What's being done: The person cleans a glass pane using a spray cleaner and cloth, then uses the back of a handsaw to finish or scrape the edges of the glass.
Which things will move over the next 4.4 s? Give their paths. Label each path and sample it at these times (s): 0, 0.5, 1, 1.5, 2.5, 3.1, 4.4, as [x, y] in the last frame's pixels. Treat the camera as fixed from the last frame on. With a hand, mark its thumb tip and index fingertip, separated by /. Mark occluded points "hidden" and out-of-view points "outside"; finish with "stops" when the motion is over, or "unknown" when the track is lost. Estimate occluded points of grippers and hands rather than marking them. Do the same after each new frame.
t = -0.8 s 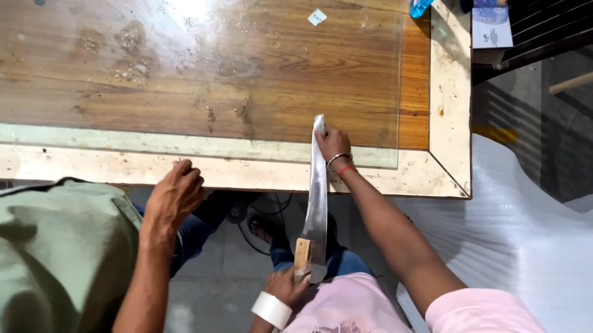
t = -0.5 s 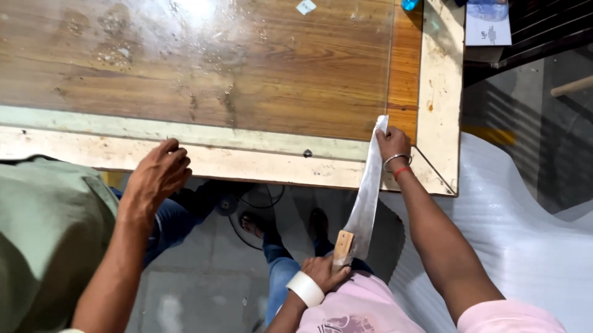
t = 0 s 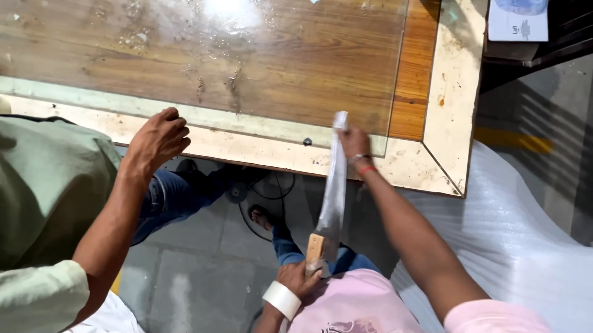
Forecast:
handsaw with wooden handle: [332, 201] [329, 211] [310, 194] [318, 178] [386, 230] [411, 240] [409, 246]
left hand: [319, 271]/[313, 263] [310, 281]/[301, 273] [277, 204]/[276, 194] [397, 83]/[404, 88] [348, 289]/[331, 271] [363, 322]/[366, 293] [265, 296]/[262, 284]
right hand: [338, 131]/[344, 137] [338, 141]/[345, 143] [326, 123]/[334, 128] [355, 124]/[360, 129] [411, 230]/[402, 230] [372, 264]/[372, 258] [382, 286]/[386, 280]

